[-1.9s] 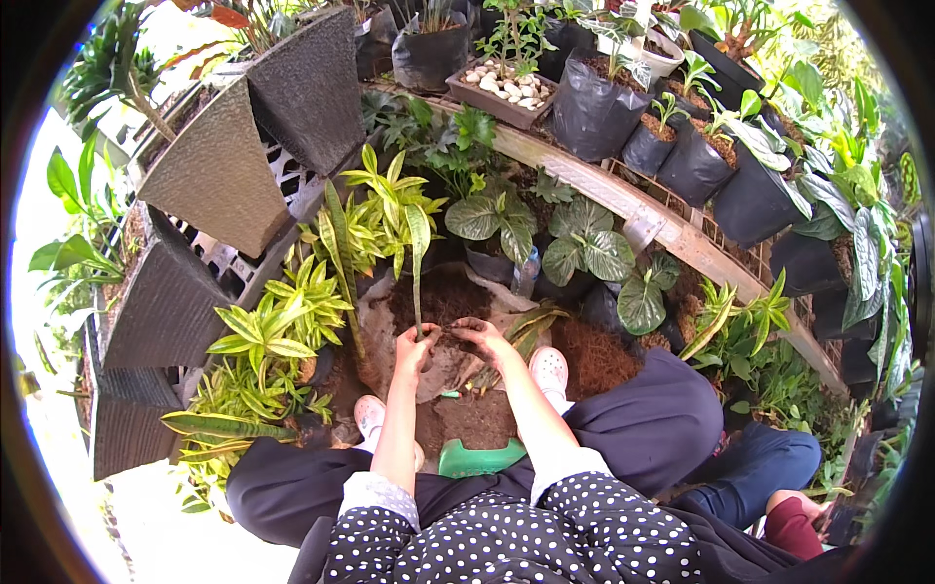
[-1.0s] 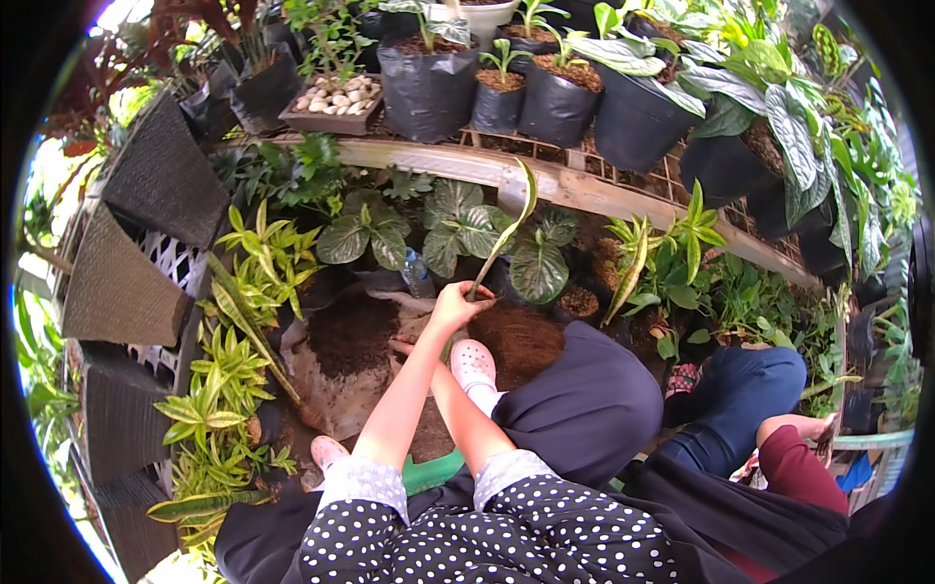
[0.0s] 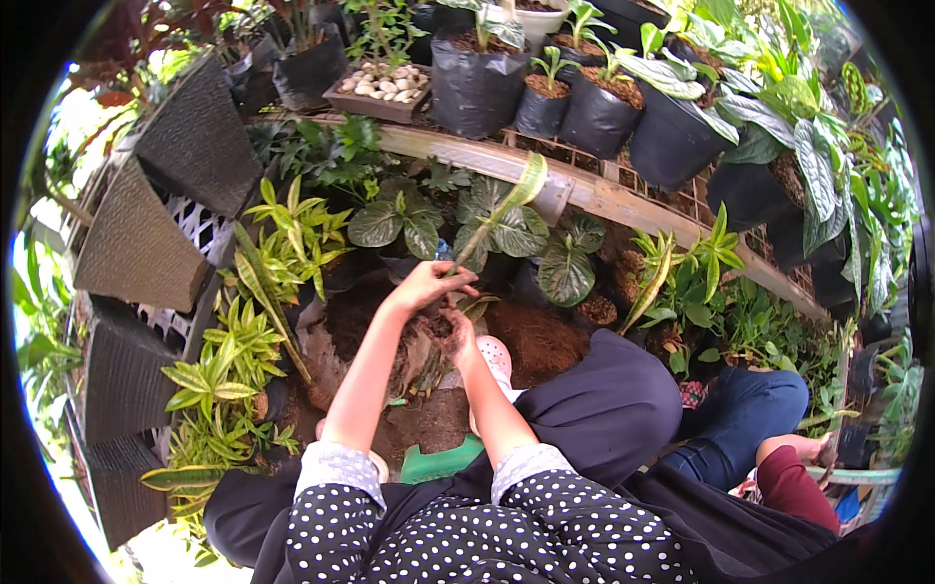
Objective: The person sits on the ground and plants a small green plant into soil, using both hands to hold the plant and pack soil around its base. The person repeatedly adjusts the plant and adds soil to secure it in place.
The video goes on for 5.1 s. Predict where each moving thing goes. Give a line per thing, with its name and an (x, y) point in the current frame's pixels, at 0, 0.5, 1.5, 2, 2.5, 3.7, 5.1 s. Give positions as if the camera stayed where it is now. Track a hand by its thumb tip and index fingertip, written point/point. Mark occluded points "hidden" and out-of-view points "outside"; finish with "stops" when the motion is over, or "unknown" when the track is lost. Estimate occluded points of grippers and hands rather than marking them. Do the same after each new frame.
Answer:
snake plant leaf cutting with soil root ball: (484, 231) (290, 260) (214, 264) (254, 239) (285, 242) (409, 214) (489, 218)
clump of dark soil: (440, 326) (388, 313) (306, 293) (303, 327) (303, 317) (434, 324) (448, 314)
left hand: (472, 277)/(470, 280) (297, 318)/(304, 319) (262, 327)/(260, 323) (273, 320)/(271, 315) (294, 322)/(282, 316) (437, 280)/(431, 273) (484, 266)/(493, 264)
right hand: (447, 311)/(436, 307) (386, 288)/(370, 296) (305, 276)/(287, 276) (287, 293)/(286, 322) (287, 284)/(286, 316) (432, 302)/(426, 307) (464, 290)/(447, 285)

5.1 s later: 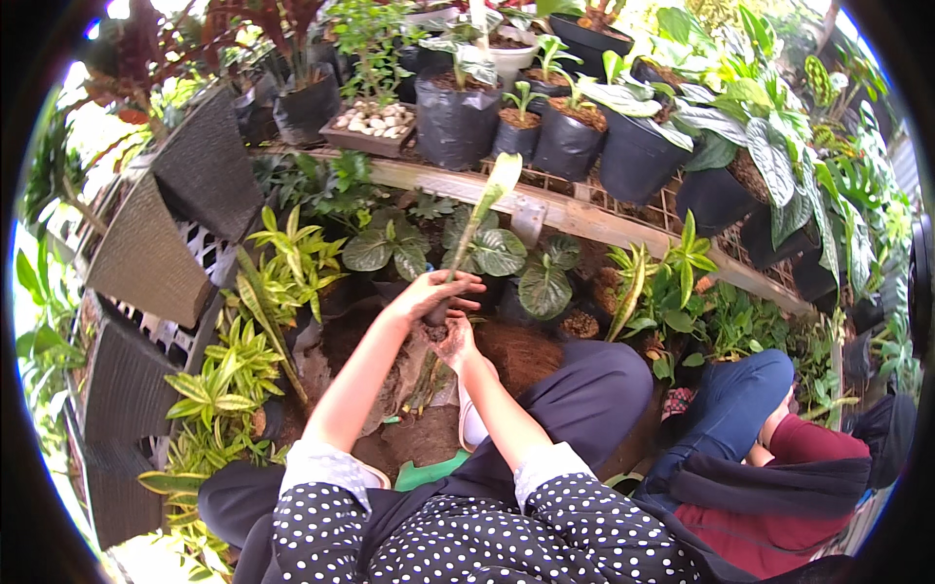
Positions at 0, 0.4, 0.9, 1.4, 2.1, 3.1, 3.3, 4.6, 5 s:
snake plant leaf cutting with soil root ball: (469, 237) (264, 270) (203, 312) (211, 304) (216, 303) stops
clump of dark soil: (437, 331) (383, 328) (317, 310) (301, 310) stops
left hand: (466, 279)/(475, 279) (280, 302)/(294, 302) (226, 335)/(237, 329) (236, 328)/(247, 323) (240, 324)/(250, 321) (243, 327)/(253, 323) (242, 323)/(253, 319) stops
right hand: (450, 309)/(435, 305) (378, 315)/(369, 309) (307, 295)/(303, 295) (293, 294)/(292, 296) (293, 298)/(282, 295) (291, 311)/(289, 304) (294, 310)/(292, 306) (294, 306)/(289, 286) (288, 311)/(286, 301)

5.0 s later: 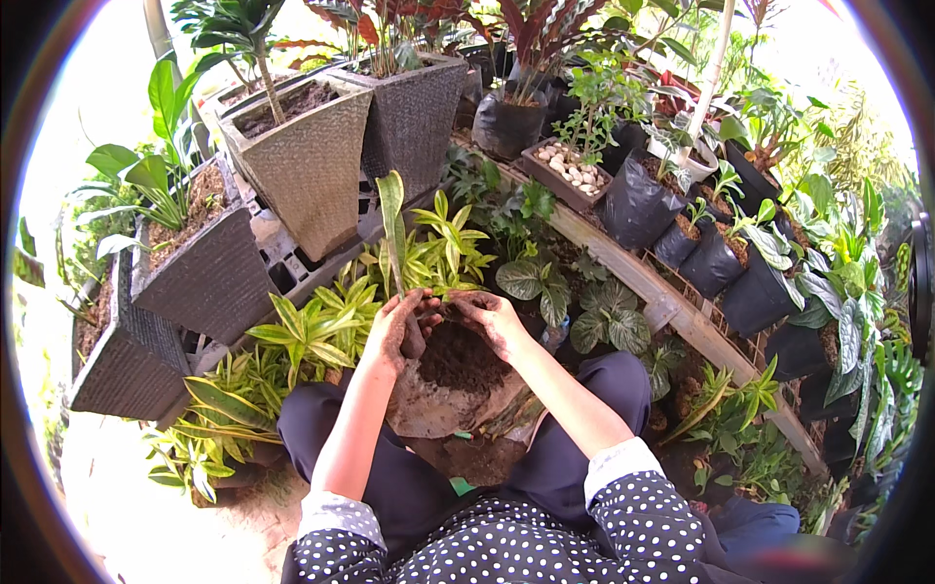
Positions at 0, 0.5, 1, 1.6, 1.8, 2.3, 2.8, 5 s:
right hand: (460, 305)/(456, 294) (468, 299)/(458, 298) (485, 283)/(467, 288) (470, 297)/(453, 288) (471, 294)/(459, 294) (480, 288)/(460, 286) (480, 292)/(458, 285) (471, 291)/(463, 287)

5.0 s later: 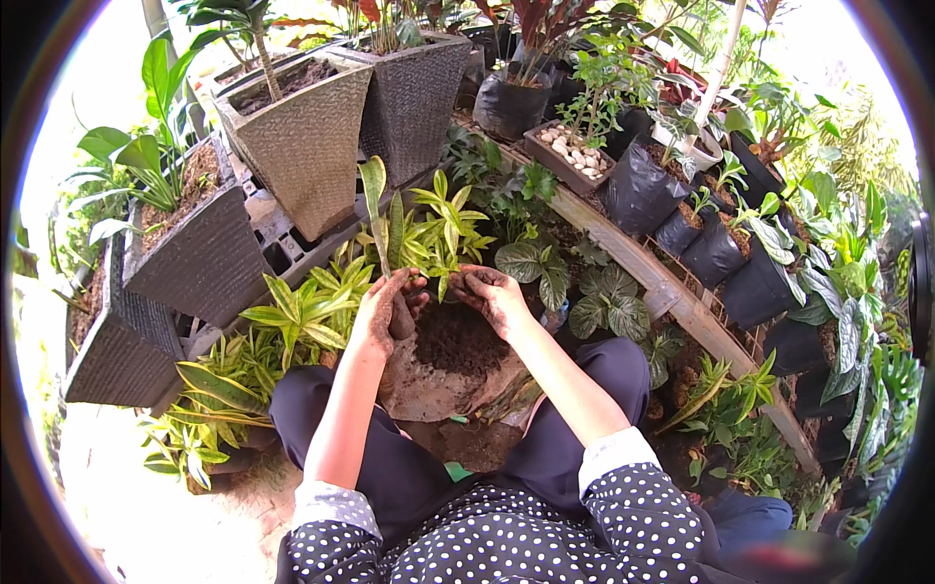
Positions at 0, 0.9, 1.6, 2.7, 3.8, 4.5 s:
right hand: (469, 272)/(462, 268) (475, 273)/(460, 266) (471, 273)/(462, 271) (461, 290)/(456, 276) (474, 279)/(461, 271) (480, 273)/(472, 266)

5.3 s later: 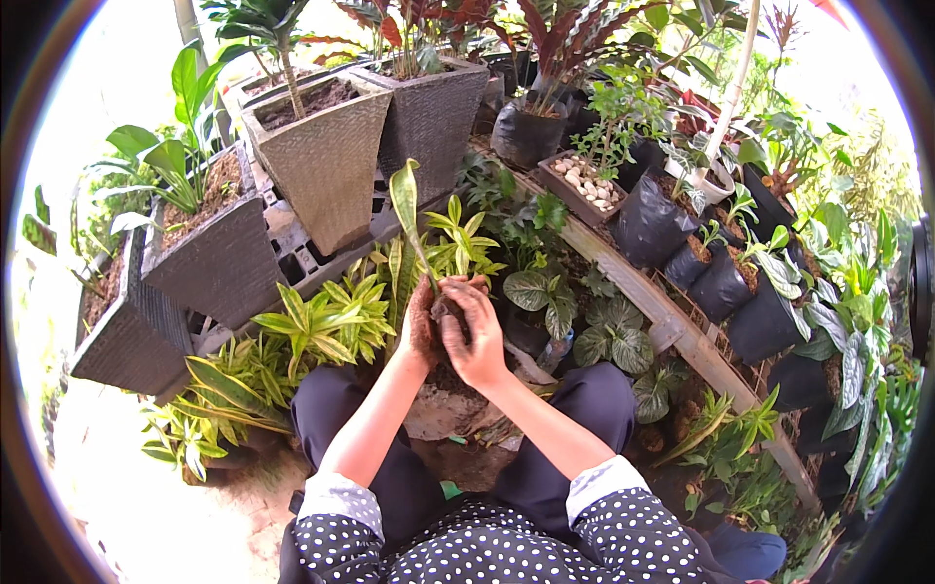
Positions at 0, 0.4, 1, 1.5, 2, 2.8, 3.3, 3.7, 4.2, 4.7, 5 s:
snake plant leaf cutting with soil root ball: (419, 254) (417, 275) (407, 310) (400, 372) (403, 348) (419, 310) (400, 303) (402, 320) (415, 310) (429, 337) (416, 328)
left hand: (422, 275)/(462, 275) (413, 288)/(446, 294) (408, 313)/(459, 309) (413, 372)/(446, 383) (403, 361)/(470, 355) (442, 349)/(457, 368) (429, 347)/(445, 364) (428, 354)/(439, 361) (420, 351)/(451, 366) (447, 361)/(459, 371) (429, 356)/(456, 370)
right hand: (446, 321)/(450, 288) (439, 326)/(439, 307) (433, 362)/(440, 334) (430, 421)/(425, 395) (463, 415)/(479, 379) (495, 355)/(482, 340) (472, 355)/(465, 334) (463, 364)/(466, 338) (474, 360)/(465, 339) (446, 395)/(443, 366) (450, 398)/(473, 358)

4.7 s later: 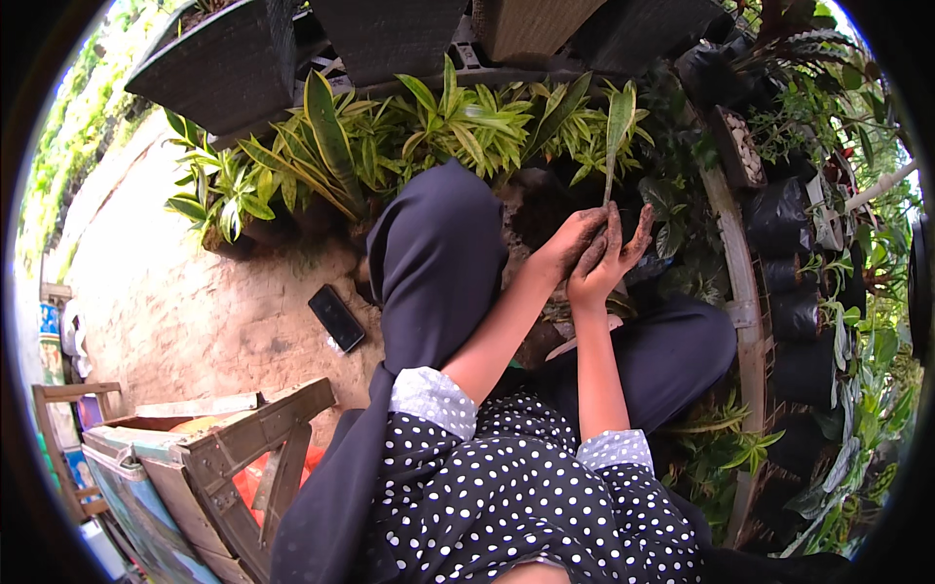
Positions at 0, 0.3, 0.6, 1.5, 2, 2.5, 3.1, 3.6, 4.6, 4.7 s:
snake plant leaf cutting with soil root ball: (611, 172) (611, 156) (596, 174) (582, 173) (594, 163) (563, 152) (579, 143) (655, 192) (600, 159) (583, 164)
left hand: (608, 206)/(614, 221) (604, 189)/(622, 216) (595, 198)/(608, 210) (596, 193)/(606, 216) (610, 196)/(629, 206) (604, 194)/(625, 210) (586, 204)/(612, 216) (611, 227)/(597, 200) (577, 192)/(594, 205) (583, 200)/(585, 207)
right hand: (605, 234)/(617, 205) (612, 238)/(650, 213) (591, 236)/(600, 205) (608, 232)/(624, 201) (625, 239)/(656, 218) (650, 238)/(638, 215) (598, 232)/(621, 215) (626, 228)/(598, 231) (588, 210)/(606, 203) (579, 209)/(591, 200)

